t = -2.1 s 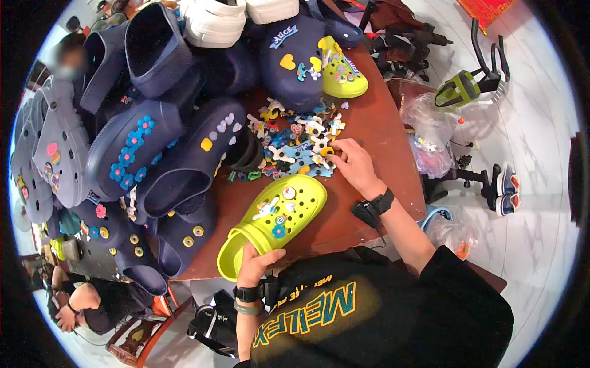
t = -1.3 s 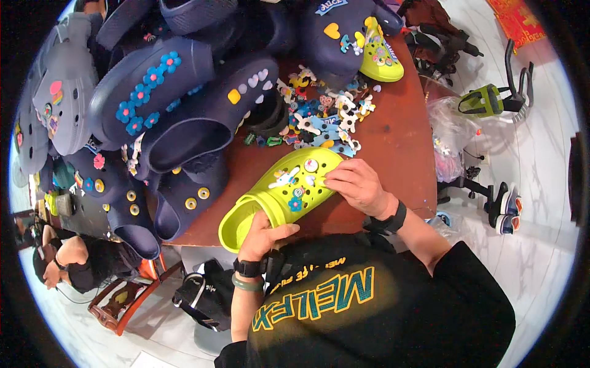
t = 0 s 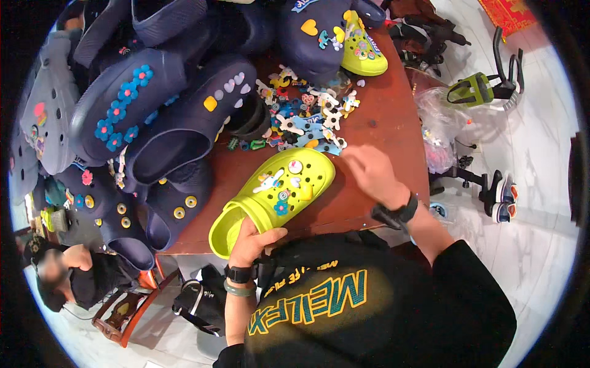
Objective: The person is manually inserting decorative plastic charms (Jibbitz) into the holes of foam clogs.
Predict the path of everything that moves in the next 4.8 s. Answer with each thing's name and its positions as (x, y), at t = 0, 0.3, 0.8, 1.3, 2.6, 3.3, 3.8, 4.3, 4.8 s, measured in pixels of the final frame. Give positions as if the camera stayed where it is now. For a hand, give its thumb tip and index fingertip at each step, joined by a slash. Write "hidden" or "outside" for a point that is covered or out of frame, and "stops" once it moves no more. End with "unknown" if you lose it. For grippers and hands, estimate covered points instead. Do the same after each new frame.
lime green clog: (274, 200) (274, 198) (272, 198) (272, 200) (275, 202) (279, 199) (279, 193) (273, 195) (280, 180)
pink and blue flower charm: hidden (343, 140) (322, 172) (321, 176) (324, 176) hidden hidden hidden (329, 166)
left hand: (284, 231)/(278, 204) (284, 232)/(277, 201) (285, 232)/(281, 202) (287, 230)/(285, 205) (288, 231)/(286, 206) (304, 221)/(305, 199) (303, 215)/(304, 198) (295, 219)/(297, 205) (267, 233)/(265, 205)
right hand: (343, 171)/(335, 164) (344, 147)/(345, 138) (333, 181)/(328, 176) (339, 200)/(330, 187) (367, 133)/(368, 124) (335, 160)/(331, 157) (328, 156)/(324, 135) (315, 167)/(312, 147) (340, 166)/(333, 154)

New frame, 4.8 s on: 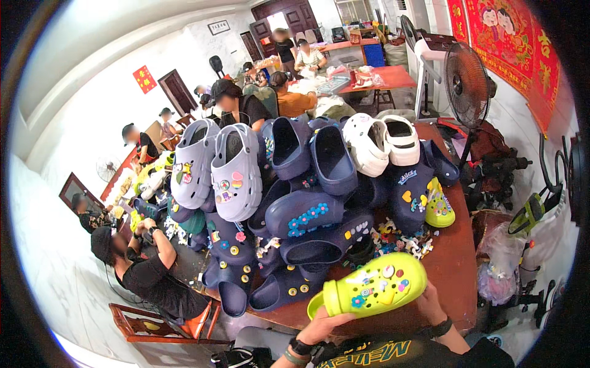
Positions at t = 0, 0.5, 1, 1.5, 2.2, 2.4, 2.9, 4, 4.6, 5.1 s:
lime green clog: (371, 289) (276, 136) (276, 148) (270, 159) stops
left hand: (352, 315)/(356, 301) (298, 157)/(293, 136) (306, 160)/(283, 143) (298, 198)/(269, 176) (276, 246)/(278, 245) (270, 263)/(282, 246) (269, 281)/(278, 294) (354, 340)/(353, 305) (355, 339)/(349, 304) (361, 337)/(360, 295)
right hand: (411, 288)/(408, 280) (380, 307)/(381, 295) (395, 293)/(392, 287) (395, 293)/(394, 290) (397, 295)/(398, 292) (397, 295)/(397, 292) (395, 294)/(396, 293) (429, 139)/(432, 127) (434, 194)/(441, 193) (445, 164)/(444, 162)

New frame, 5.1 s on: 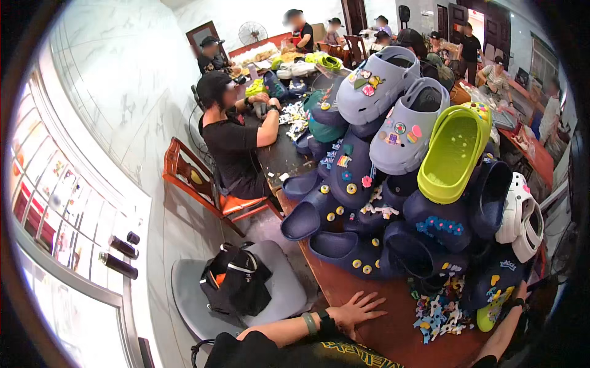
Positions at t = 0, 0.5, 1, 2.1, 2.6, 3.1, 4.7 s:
navy clog: (532, 281) (543, 279) (469, 320) (380, 324) (375, 311) (377, 309) (384, 310)
blue Alice banner charm: hidden hidden (467, 306) (400, 330) (392, 314) (401, 314) hidden
blue Alice banner charm: hidden hidden (444, 333) (387, 315) hidden hidden hidden
white and blue character charm: hidden hidden (482, 335) (398, 342) stops
pink and white charm: hidden hidden (496, 305) (391, 350) hidden hidden hidden
left hand: (348, 340)/(387, 311) (349, 341)/(380, 314) (418, 366)/(446, 323) (360, 293)/(381, 289) (381, 338)/(362, 327) (393, 339)/(373, 331) (392, 336)/(386, 326)
right hand: (518, 283)/(519, 280) (523, 301)/(527, 303) (407, 359)/(413, 360) (427, 340)/(429, 333) (398, 329)/(410, 320) (404, 326)/(411, 331) (411, 333)/(427, 320)

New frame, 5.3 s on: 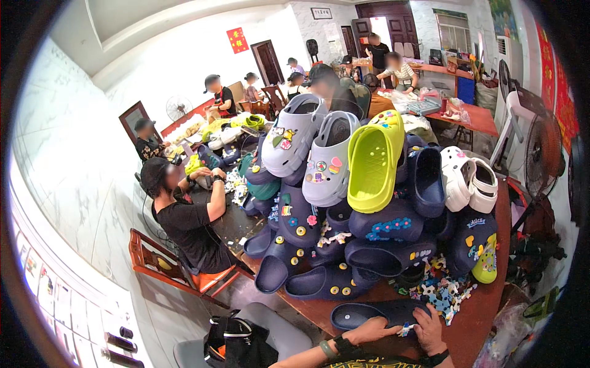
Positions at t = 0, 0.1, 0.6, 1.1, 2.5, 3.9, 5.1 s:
white and blue character charm: (406, 329) (406, 329) (408, 327) (408, 327) (432, 328) hidden hidden
right hand: (413, 326)/(414, 316) (414, 324)/(414, 316) (416, 328)/(419, 316) (438, 308)/(438, 307) (422, 330)/(429, 323) (440, 321)/(444, 311) (440, 301)/(441, 293)

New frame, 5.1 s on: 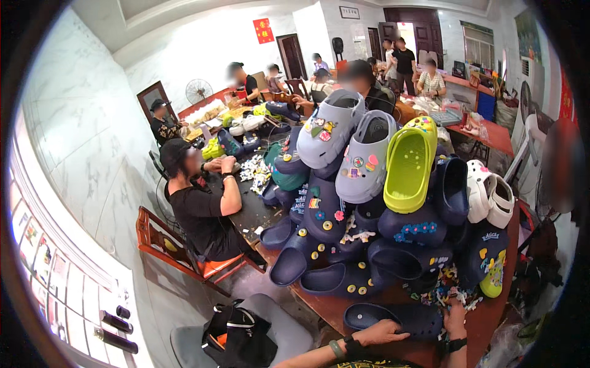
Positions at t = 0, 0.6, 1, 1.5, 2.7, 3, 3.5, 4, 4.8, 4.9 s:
navy clog: (395, 321) (394, 321) (395, 321) (393, 319) (400, 321) (399, 321) (395, 330) (396, 329) (383, 324) (381, 325)
blue Alice banner charm: hidden hidden hidden hidden hidden hidden (434, 319) (431, 317) (401, 325) (401, 327)
left hand: (405, 336)/(401, 334) (408, 336)/(391, 335) (408, 337)/(391, 336) (409, 335)/(392, 335) (398, 333)/(377, 334) (395, 334)/(377, 334) (388, 347)/(375, 344) (393, 347)/(384, 345) (387, 350)/(378, 346) (391, 349)/(378, 345)
right hand: (447, 312)/(449, 304) (452, 320)/(455, 317) (457, 314)/(460, 310) (431, 325)/(431, 321) (441, 329)/(444, 325) (458, 322)/(462, 318) (432, 328)/(440, 317) (429, 324)/(432, 317) (411, 331)/(407, 324) (410, 333)/(406, 326)

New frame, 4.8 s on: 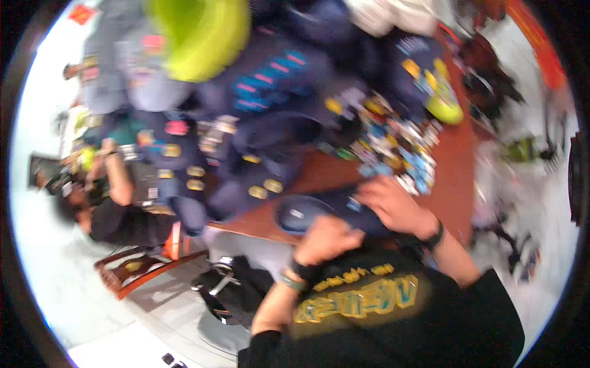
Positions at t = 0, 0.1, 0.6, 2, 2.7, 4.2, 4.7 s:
navy clog: (334, 212) (332, 212) (345, 210) (348, 199) (346, 194) (354, 194) (351, 196)
blue Alice banner charm: (355, 203) (357, 205) (364, 196) (357, 179) (346, 179) stops
small round brown charm: hidden hidden hidden hidden (374, 194) (358, 209) (361, 214)
left hand: (359, 238)/(346, 237) (362, 234)/(346, 235) (369, 229)/(352, 231) (368, 213)/(364, 208) (353, 218)/(341, 220) (359, 212)/(353, 207) (362, 218)/(358, 213)
right hand: (372, 206)/(361, 199) (373, 207)/(362, 201) (375, 195)/(373, 190) (418, 167)/(409, 154) (383, 199)/(382, 194) (422, 192)/(419, 185) (419, 186)/(414, 177)

